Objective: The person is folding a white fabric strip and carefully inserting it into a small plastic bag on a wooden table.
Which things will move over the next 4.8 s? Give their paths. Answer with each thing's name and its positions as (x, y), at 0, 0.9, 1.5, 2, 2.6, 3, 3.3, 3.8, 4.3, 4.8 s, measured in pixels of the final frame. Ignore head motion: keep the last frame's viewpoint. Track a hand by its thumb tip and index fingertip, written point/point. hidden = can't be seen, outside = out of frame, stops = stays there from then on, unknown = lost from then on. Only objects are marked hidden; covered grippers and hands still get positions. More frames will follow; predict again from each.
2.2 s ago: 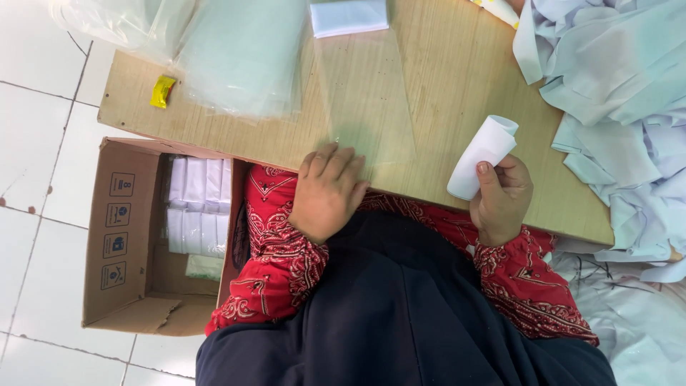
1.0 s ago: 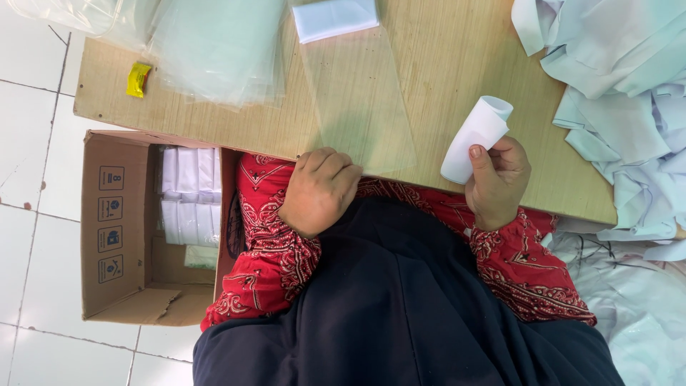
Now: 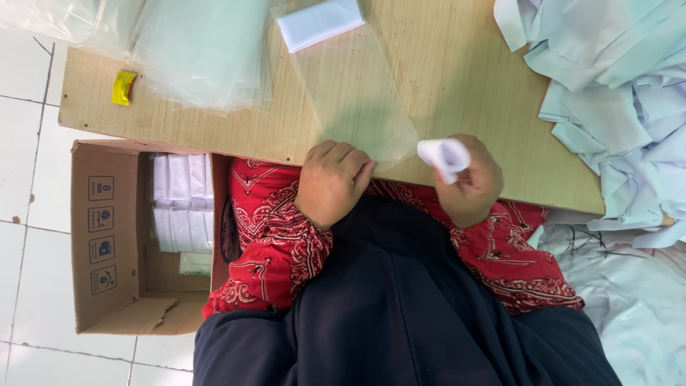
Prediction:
folded white fabric strip: (444, 157) (380, 185) (388, 182) (395, 165) (398, 159) (394, 166) (397, 160) (392, 160) (384, 164) (383, 164)
left hand: (369, 160)/(365, 162) (376, 157)/(368, 161) (373, 161)/(369, 162) (363, 174)/(354, 175) (355, 171)/(352, 174) (354, 170)/(352, 174) (360, 176)/(359, 179) (361, 174)/(358, 180) (353, 176)/(351, 179) (413, 204)/(425, 191)
right hand: (440, 155)/(447, 149) (384, 187)/(383, 191) (395, 182)/(393, 184) (378, 187)/(383, 169) (389, 168)/(386, 170) (379, 178)/(372, 177) (381, 176)/(373, 169) (371, 181)/(370, 169) (388, 180)/(385, 171) (414, 152)/(415, 145)

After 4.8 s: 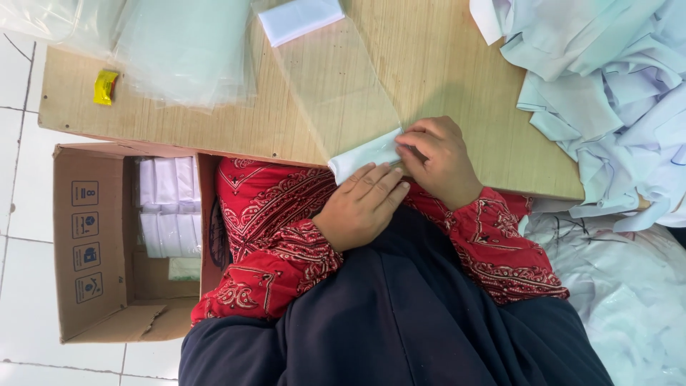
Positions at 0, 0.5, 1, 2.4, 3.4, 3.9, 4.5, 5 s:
small clear plastic bag: (332, 87) (336, 86) (341, 87) (347, 90) (342, 99) stops
left hand: (397, 194)/(408, 181) (400, 199)/(407, 169) (399, 199)/(405, 168) (381, 200)/(383, 186) (347, 181)/(348, 177) (347, 181)/(350, 178) (352, 178)/(348, 178) (357, 183)/(351, 175)
right hand: (397, 144)/(398, 137) (400, 139)/(403, 142) (406, 144)/(410, 142) (413, 147)/(419, 155) (363, 177)/(358, 174) (361, 174)/(355, 172) (371, 172)/(366, 168) (371, 171)/(369, 166)

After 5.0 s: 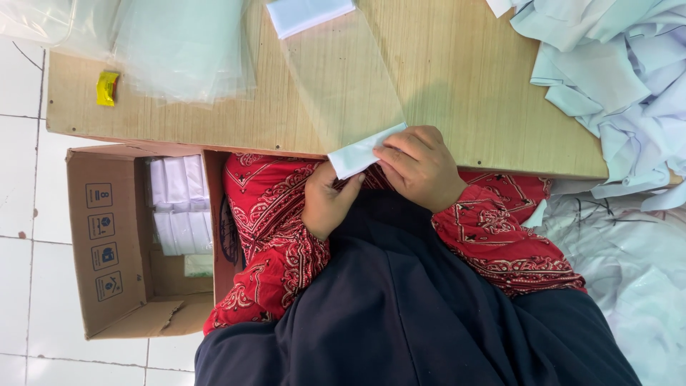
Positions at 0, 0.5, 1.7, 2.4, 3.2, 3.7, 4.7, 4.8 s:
folded white fabric strip: (367, 151) (366, 148) (354, 160) (351, 157) (345, 152) (341, 146) stops
left hand: (364, 170)/(357, 162) (360, 162)/(360, 159) (343, 172)/(346, 172) (342, 171)/(344, 172) (343, 173)/(345, 177) (344, 173)/(346, 172) (330, 161)/(344, 168) (327, 161)/(344, 168)
right hand: (378, 156)/(375, 151) (368, 165)/(365, 150) (367, 163)/(366, 154) (376, 156)/(378, 151) (344, 151)/(348, 161) (338, 146)/(342, 159) (373, 143)/(376, 145) (377, 142)/(379, 142)

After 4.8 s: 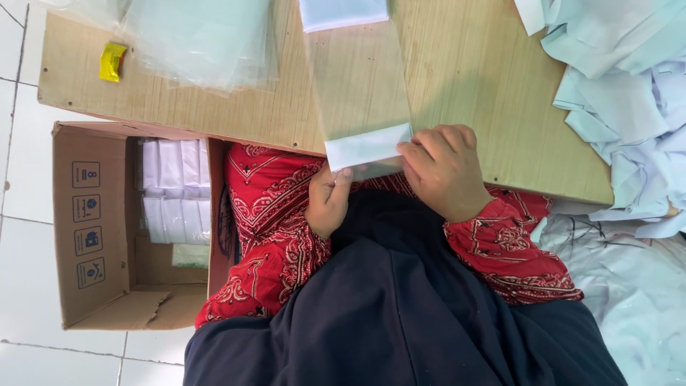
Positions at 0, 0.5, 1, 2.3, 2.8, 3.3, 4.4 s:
folded white fabric strip: (368, 147) (369, 148) (366, 150) (367, 138) (375, 138) (372, 133) (359, 77)
left hand: (348, 165)/(363, 172) (371, 168)/(380, 173) (368, 174)/(377, 169) (357, 169)/(367, 175) (377, 170)/(387, 175) (375, 169)/(380, 182) (376, 172)/(376, 180)
right hand: (402, 150)/(404, 150) (387, 174)/(383, 164) (377, 172)/(367, 166) (386, 163)/(377, 150) (393, 164)/(385, 158) (391, 161)/(374, 157) (378, 123)/(360, 109)

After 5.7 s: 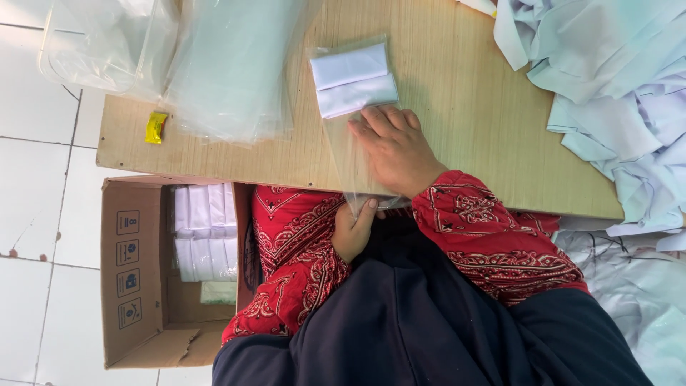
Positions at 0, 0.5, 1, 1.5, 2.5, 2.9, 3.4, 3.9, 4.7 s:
folded white fabric strip: (357, 95) (360, 96) (360, 96) (360, 96) (356, 98) (356, 95) (343, 88) (318, 81) (318, 81)
small clear plastic bag: (362, 127) (360, 128) (359, 127) (360, 125) (363, 145) (365, 142) (345, 124) (317, 108) (308, 97)
left hand: (371, 200)/(381, 215) (348, 227)/(344, 238) (366, 156)/(362, 129) (380, 173)/(360, 128) (367, 128)/(347, 76) (373, 131)/(347, 74) (367, 182)/(352, 148) (424, 167)/(419, 134) (491, 68)/(483, 67)
right hand: (371, 142)/(354, 127) (407, 173)/(402, 161) (386, 157)/(384, 132) (387, 161)/(388, 131) (361, 127)/(359, 74) (367, 123)/(366, 69) (375, 115)/(369, 87) (402, 103)/(397, 79) (454, 79)/(450, 62)

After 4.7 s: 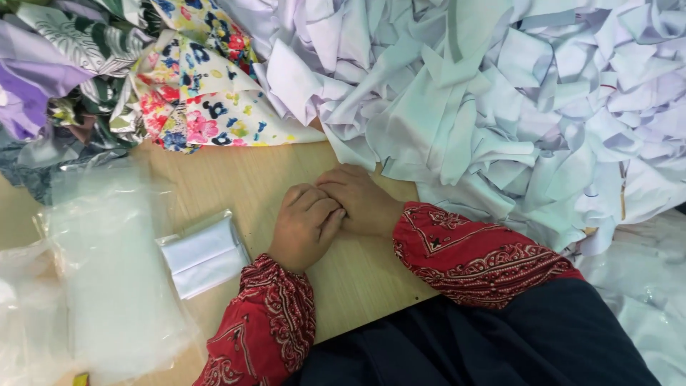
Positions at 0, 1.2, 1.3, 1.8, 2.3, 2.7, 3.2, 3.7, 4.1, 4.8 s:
loose white fabric strip: (361, 105) (357, 102) (351, 103) (358, 103) (354, 115) (354, 115) (347, 132) (347, 128) (345, 138) (351, 131)
left hand: (344, 206)/(338, 207) (330, 207)/(331, 190) (329, 207)/(331, 197) (333, 208)/(331, 213) (330, 209)/(334, 208) (322, 209)/(332, 211) (335, 214)/(338, 210) (326, 208)/(331, 203) (331, 211)/(335, 205) (336, 218)/(335, 214)
right hand: (328, 211)/(317, 197) (352, 157)/(350, 126) (345, 167)/(338, 142) (353, 155)/(348, 134) (340, 192)/(335, 187) (337, 202)/(332, 193) (356, 164)/(353, 150) (335, 224)/(341, 216) (357, 188)/(355, 177) (351, 196)/(354, 190)

